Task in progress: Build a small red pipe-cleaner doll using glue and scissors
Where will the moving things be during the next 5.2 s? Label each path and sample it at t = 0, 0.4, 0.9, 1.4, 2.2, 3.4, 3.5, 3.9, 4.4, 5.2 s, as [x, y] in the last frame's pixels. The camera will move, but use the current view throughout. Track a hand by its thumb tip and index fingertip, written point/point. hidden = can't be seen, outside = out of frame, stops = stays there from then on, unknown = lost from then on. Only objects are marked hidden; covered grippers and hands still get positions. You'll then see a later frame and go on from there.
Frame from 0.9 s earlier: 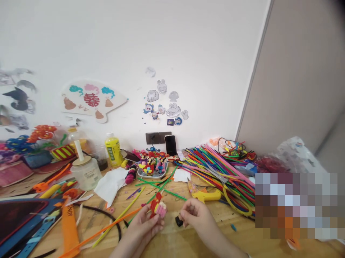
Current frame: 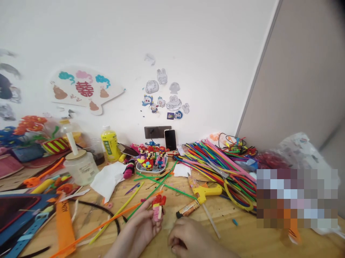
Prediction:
small red pipe-cleaner doll: [158, 208] [160, 222] [163, 239] [165, 219] [160, 217] [164, 219] [164, 222] [166, 225] [167, 227] [165, 231]
left hand: [157, 212]/[157, 202] [159, 218]/[169, 214] [168, 221]/[169, 245] [164, 213]/[160, 222] [159, 207]/[160, 214] [161, 227]/[160, 227] [163, 229]/[162, 229] [166, 232]/[165, 232] [166, 235]/[168, 236] [171, 230]/[166, 232]
right hand: [175, 250]/[168, 251] [188, 205]/[183, 198] [168, 236]/[169, 231] [175, 220]/[175, 220] [176, 231]/[173, 238] [176, 225]/[174, 229] [174, 226]/[171, 230] [177, 223]/[172, 227] [174, 222]/[172, 229] [175, 221]/[171, 228]

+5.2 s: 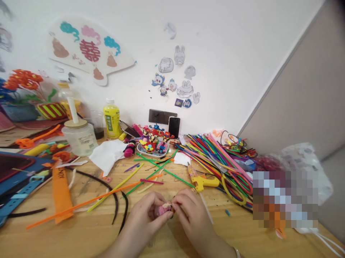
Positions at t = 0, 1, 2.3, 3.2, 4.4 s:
left hand: [170, 210]/[165, 212] [170, 213]/[165, 213] [169, 222]/[171, 218] [169, 215]/[172, 214] [170, 216]/[168, 217]
right hand: [176, 202]/[171, 208] [173, 209]/[172, 210] [180, 213]/[175, 218] [173, 207]/[173, 213] [173, 209]/[172, 215]

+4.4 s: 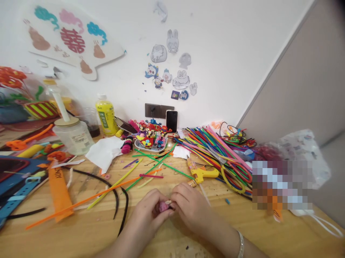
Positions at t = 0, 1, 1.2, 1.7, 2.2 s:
small red pipe-cleaner doll: [164, 206] [170, 191] [173, 197] [168, 192] [169, 194]
left hand: [170, 209]/[168, 210] [173, 199]/[167, 200] [172, 198]/[169, 203] [168, 193]/[164, 197] [170, 195]/[166, 202]
right hand: [172, 201]/[172, 207] [176, 188]/[171, 187] [176, 187]/[171, 188] [173, 194]/[171, 196] [174, 198]/[169, 200]

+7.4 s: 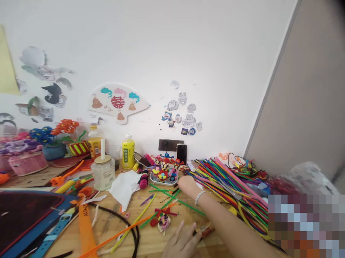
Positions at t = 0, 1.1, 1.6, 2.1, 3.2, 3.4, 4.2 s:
orange lighter with black top: [205, 231] hidden [205, 229] [197, 237] [192, 236] [193, 224] [198, 226]
right hand: [178, 188]/[178, 183] [193, 248]/[193, 247] [213, 228]/[208, 220] [200, 241]/[196, 231] [192, 248]/[193, 233] [195, 231]/[196, 230] [192, 232]/[193, 229]

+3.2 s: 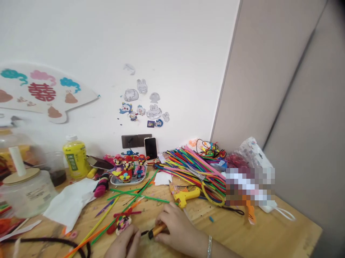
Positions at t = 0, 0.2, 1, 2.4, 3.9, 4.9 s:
orange lighter with black top: [157, 230] [159, 218] [161, 219] stops
short straight black pipe-cleaner piece: hidden hidden [147, 230] [146, 231] [141, 221] [145, 227]
right hand: [155, 243]/[157, 227] [158, 225]/[159, 223] [150, 230]/[153, 226] [153, 229]/[157, 232] [153, 223]/[152, 227] [152, 225]/[153, 227]

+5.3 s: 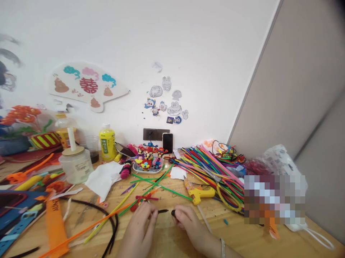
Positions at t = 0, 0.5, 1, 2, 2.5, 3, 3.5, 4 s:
orange lighter with black top: [175, 214] [175, 219] [175, 218] [175, 216] [174, 217] [175, 212] [181, 205] [180, 211]
short straight black pipe-cleaner piece: [162, 211] [163, 212] [163, 212] [166, 216] [165, 214] [164, 213] [161, 223] [163, 225]
left hand: [157, 212]/[157, 220] [158, 213]/[158, 222] [157, 213]/[158, 222] [160, 216]/[161, 224] [159, 216]/[160, 225] [158, 214]/[159, 224] [149, 220]/[158, 222] [152, 219]/[159, 222]
right hand: [174, 210]/[178, 225] [176, 214]/[181, 228] [176, 215]/[181, 227] [177, 212]/[181, 224] [175, 214]/[180, 228] [175, 211]/[182, 222] [177, 204]/[180, 214] [170, 217]/[171, 217]

